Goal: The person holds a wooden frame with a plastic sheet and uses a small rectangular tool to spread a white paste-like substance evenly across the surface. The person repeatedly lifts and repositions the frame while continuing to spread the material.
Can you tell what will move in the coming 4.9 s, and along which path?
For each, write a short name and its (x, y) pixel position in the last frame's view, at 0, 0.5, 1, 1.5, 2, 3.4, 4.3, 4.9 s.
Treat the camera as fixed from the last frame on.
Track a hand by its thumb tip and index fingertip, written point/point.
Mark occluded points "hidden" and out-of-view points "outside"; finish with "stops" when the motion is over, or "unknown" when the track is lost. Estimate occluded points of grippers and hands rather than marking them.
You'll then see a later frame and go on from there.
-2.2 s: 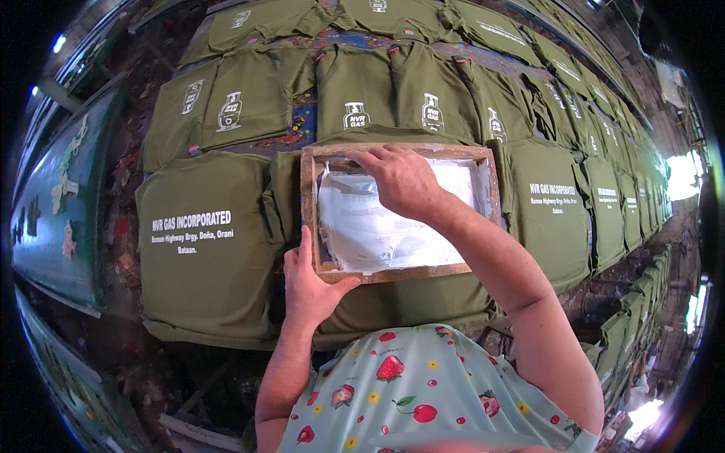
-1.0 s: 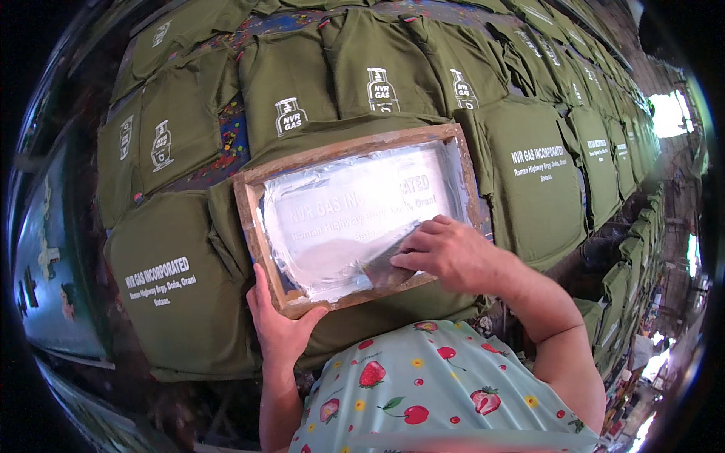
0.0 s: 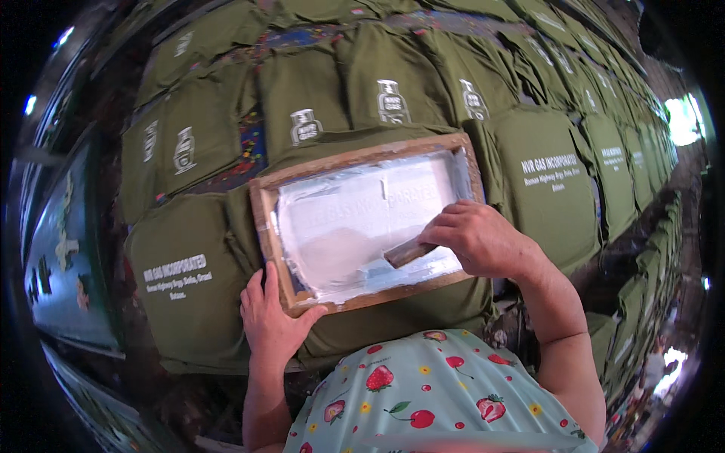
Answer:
small rectangular squeegee: (412, 250) (318, 198) (337, 245) (354, 230) (435, 238) (312, 193) (303, 228) (438, 222)
left hand: (314, 308)/(267, 263) (273, 272)/(275, 243) (272, 271)/(277, 241) (265, 276)/(271, 245) (260, 275)/(266, 245) (266, 225)/(289, 168) (265, 225)/(287, 171) (254, 235)/(276, 175)
right hand: (449, 246)/(424, 238) (351, 201)/(322, 194) (370, 240)/(345, 241) (351, 217)/(357, 218) (459, 249)/(443, 236) (342, 201)/(316, 195) (325, 215)/(311, 219) (455, 223)/(445, 222)

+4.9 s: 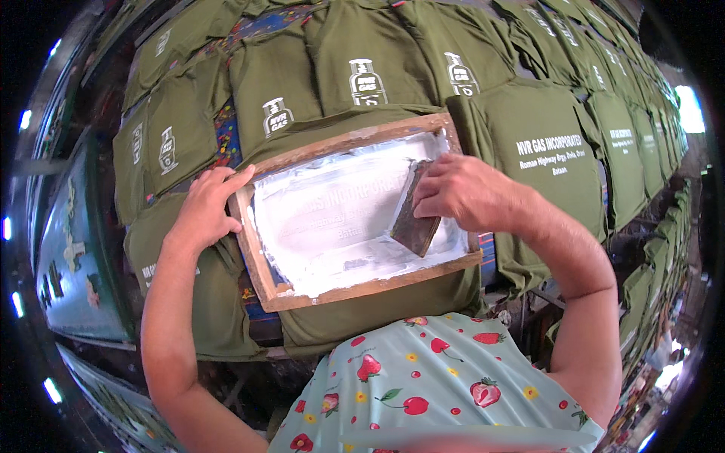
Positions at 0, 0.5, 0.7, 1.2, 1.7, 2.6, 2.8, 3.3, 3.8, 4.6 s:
wooden screen printing frame: (353, 212) (352, 209) (353, 212) (351, 213) (351, 212) (353, 211) (346, 209) (346, 206) (348, 209) (424, 250)
small rectangular squeegee: (418, 211) (388, 261) (276, 242) (274, 288) (236, 215) (417, 213) (428, 237) (421, 266) (670, 166) (670, 166)
left hand: (235, 229)/(251, 169) (240, 223)/(255, 165) (243, 221)/(259, 162) (249, 220)/(266, 160) (247, 220)/(262, 162) (235, 230)/(248, 169) (234, 230)/(229, 170) (257, 260)/(237, 237) (257, 269)/(244, 249) (318, 298)/(291, 271)
right hand: (434, 214)/(423, 212) (430, 238)/(403, 232) (349, 202)/(323, 197) (346, 267)/(317, 259) (308, 185)/(282, 183) (427, 215)/(428, 214) (442, 247)/(430, 235) (443, 262)/(446, 230) (468, 231)/(478, 192) (569, 272)/(559, 235)

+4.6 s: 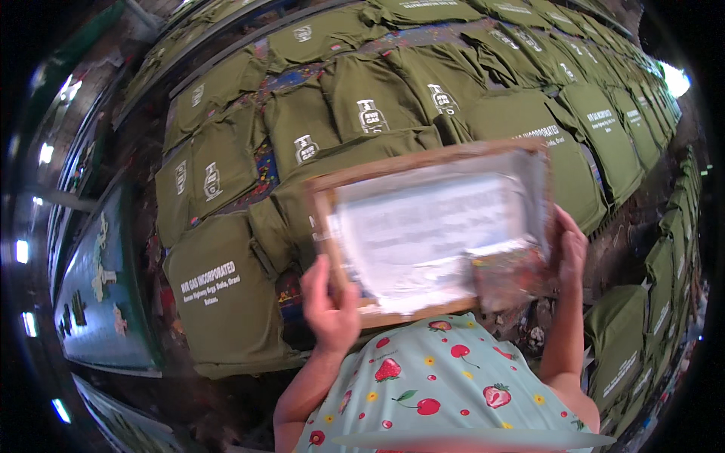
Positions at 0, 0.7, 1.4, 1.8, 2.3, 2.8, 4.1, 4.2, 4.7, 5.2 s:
wooden screen printing frame: (433, 232) (560, 283) (618, 219) (601, 198) (371, 149) (334, 203) (526, 162) stops
left hand: (348, 287)/(324, 260) (494, 298)/(485, 259) (601, 222)/(590, 196) (574, 211)/(552, 186) (415, 302)/(365, 307) (397, 354)/(362, 350) (487, 209)/(462, 190) (487, 209)/(461, 190) (488, 209)/(461, 192) (484, 213)/(459, 196)
right hand: (569, 233)/(553, 209) (626, 340)/(619, 315) (662, 263)/(651, 249) (657, 215)/(643, 202) (567, 148)/(563, 134) (576, 123)/(576, 113) (591, 160)/(582, 151) stops

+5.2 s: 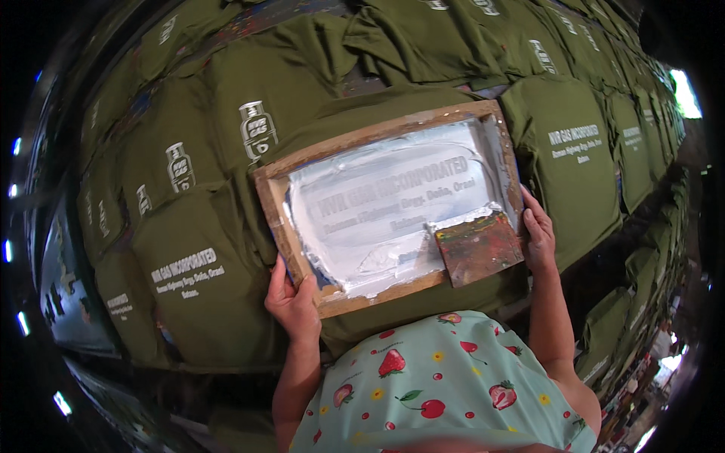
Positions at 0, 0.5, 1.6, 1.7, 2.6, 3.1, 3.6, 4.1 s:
small rectangular squeegee: (478, 247) (478, 247) (478, 247) (478, 247) (478, 247) (469, 249) (462, 239) (334, 191)
left hand: (309, 276)/(281, 251) (301, 279)/(276, 249) (296, 276)/(272, 251) (297, 273)/(274, 251) (306, 264)/(283, 244) (300, 272)/(265, 251) (348, 296)/(284, 261) (354, 293)/(290, 258)
right hand: (524, 210)/(517, 188) (518, 212)/(510, 188) (513, 215)/(507, 190) (514, 214)/(509, 190) (521, 208)/(517, 184) (502, 267)/(494, 246) (493, 247)/(476, 232) (376, 186)/(351, 178)

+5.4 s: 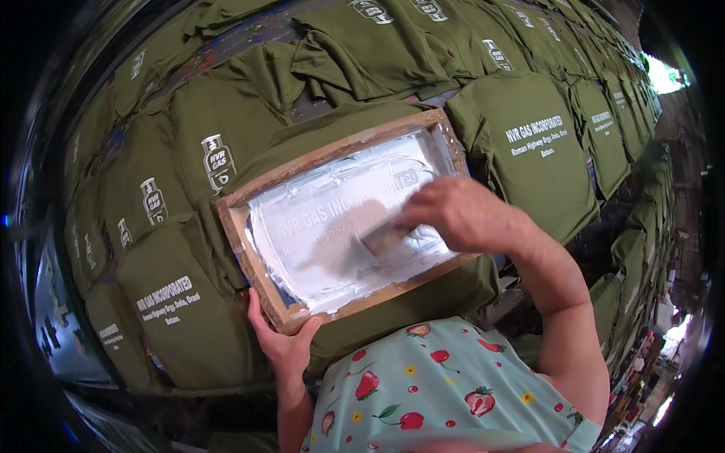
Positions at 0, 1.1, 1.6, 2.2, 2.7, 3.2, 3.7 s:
small rectangular squeegee: (387, 233) (360, 243) (309, 252) (282, 211) (357, 228) (425, 235) (346, 252)
right hand: (428, 222)/(404, 220) (396, 226)/(370, 225) (340, 256)/(309, 247) (317, 204)/(293, 203) (367, 226)/(368, 220) (448, 250)/(432, 236) (381, 238)/(357, 233)

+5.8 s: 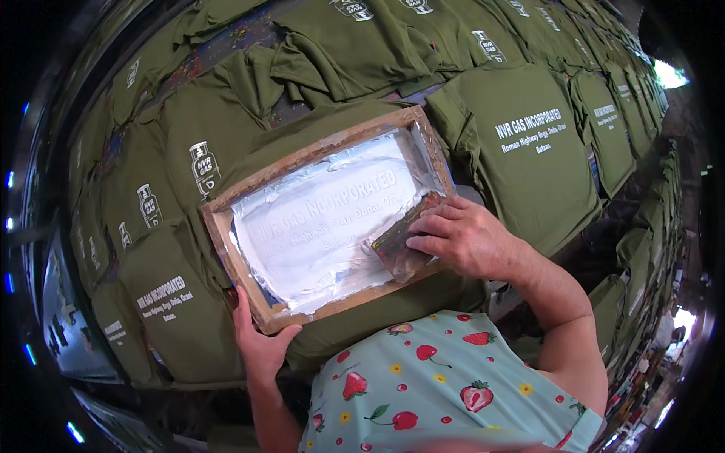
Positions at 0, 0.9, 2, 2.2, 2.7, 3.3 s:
wooden screen printing frame: (331, 217) (321, 231) (336, 222) stops
small rectangular squeegee: (407, 239) (305, 291) (394, 214) (405, 233) (402, 268) (414, 272)
left hand: (298, 328)/(240, 285) (316, 325)/(253, 282) (297, 332)/(238, 288) (295, 333)/(236, 290) (241, 284)/(231, 270) (257, 310)/(228, 285)
right hand: (436, 250)/(414, 237) (330, 302)/(305, 285) (423, 223)/(407, 218) (434, 249)/(415, 236) (430, 281)/(423, 253) (476, 237)/(475, 190)

